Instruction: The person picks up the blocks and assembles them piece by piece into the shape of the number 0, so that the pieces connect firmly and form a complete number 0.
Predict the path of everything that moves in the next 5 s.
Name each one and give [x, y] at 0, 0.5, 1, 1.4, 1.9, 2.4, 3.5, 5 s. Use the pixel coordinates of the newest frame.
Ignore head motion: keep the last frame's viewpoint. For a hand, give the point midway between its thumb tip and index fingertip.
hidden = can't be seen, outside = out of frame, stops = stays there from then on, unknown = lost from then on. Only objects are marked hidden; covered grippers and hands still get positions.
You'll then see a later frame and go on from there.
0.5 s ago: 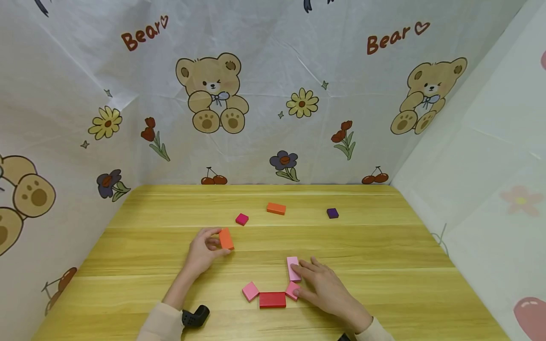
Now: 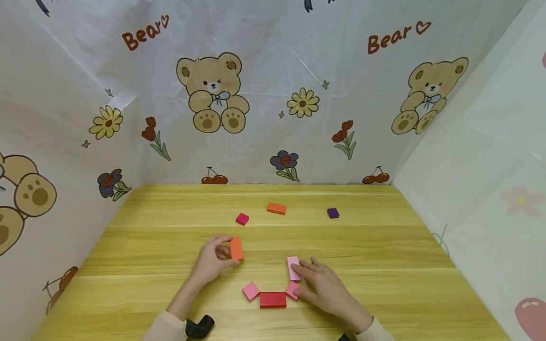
orange rectangular block: [236, 249] [244, 257] [248, 265] [248, 267] stops
left hand: [239, 250] [247, 259] [251, 267] [252, 269] [252, 270] [251, 270] [252, 269] [252, 276]

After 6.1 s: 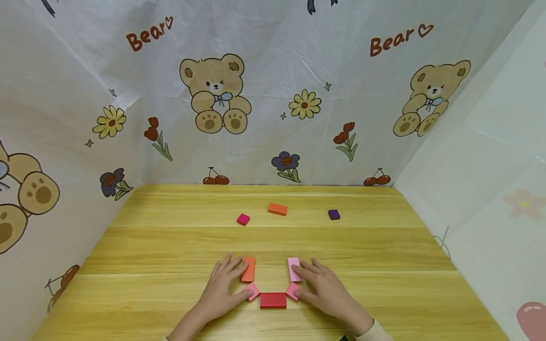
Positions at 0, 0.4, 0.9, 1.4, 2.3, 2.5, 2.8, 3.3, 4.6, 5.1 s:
right hand: [296, 281] [296, 281] [297, 279] [304, 257] [339, 203] [340, 206] [341, 210] [341, 212] [340, 215] [340, 217]

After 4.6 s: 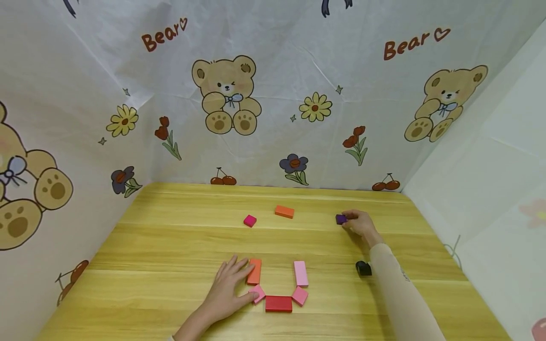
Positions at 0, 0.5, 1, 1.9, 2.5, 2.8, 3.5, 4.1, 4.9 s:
purple square block: [341, 219] [341, 219] [343, 220] [328, 225] [309, 232] [303, 239] [297, 249] [296, 252] [295, 254]
right hand: [348, 220] [348, 221] [349, 221] [335, 227] [316, 233] [308, 240] [302, 250] stops

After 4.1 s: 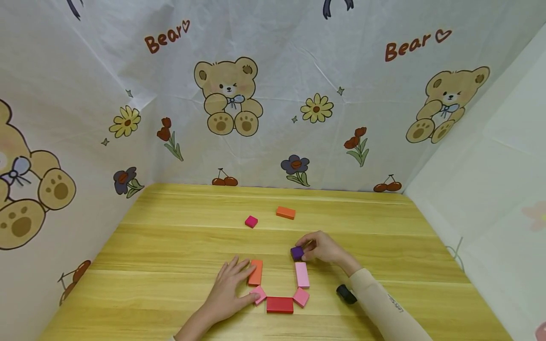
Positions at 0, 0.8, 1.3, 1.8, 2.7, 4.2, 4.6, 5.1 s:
right hand: [303, 254] [303, 255] [303, 256] [303, 256] [303, 252] [303, 273] [303, 275] unknown

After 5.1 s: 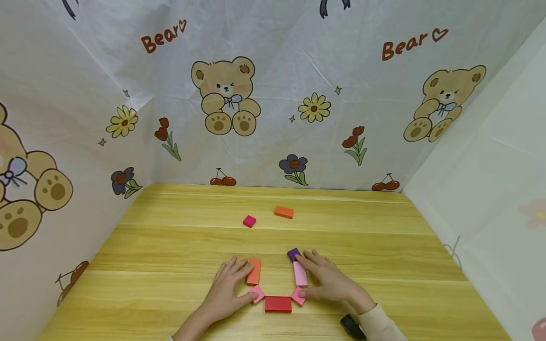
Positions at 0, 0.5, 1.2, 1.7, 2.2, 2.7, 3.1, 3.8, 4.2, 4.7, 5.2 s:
left hand: [259, 281] [259, 281] [247, 247] [246, 219] [251, 218] [253, 221] stops

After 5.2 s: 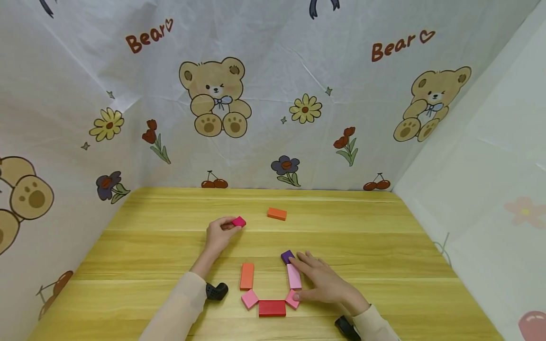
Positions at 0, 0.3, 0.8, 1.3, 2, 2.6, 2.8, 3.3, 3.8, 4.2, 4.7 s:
magenta square block: [239, 223] [242, 225] [247, 235] [251, 244] [250, 253] [251, 256] stops
left hand: [242, 224] [244, 228] [249, 237] [252, 245] [252, 253] [253, 255] [253, 256] [254, 256] [254, 256] [254, 255] [252, 250]

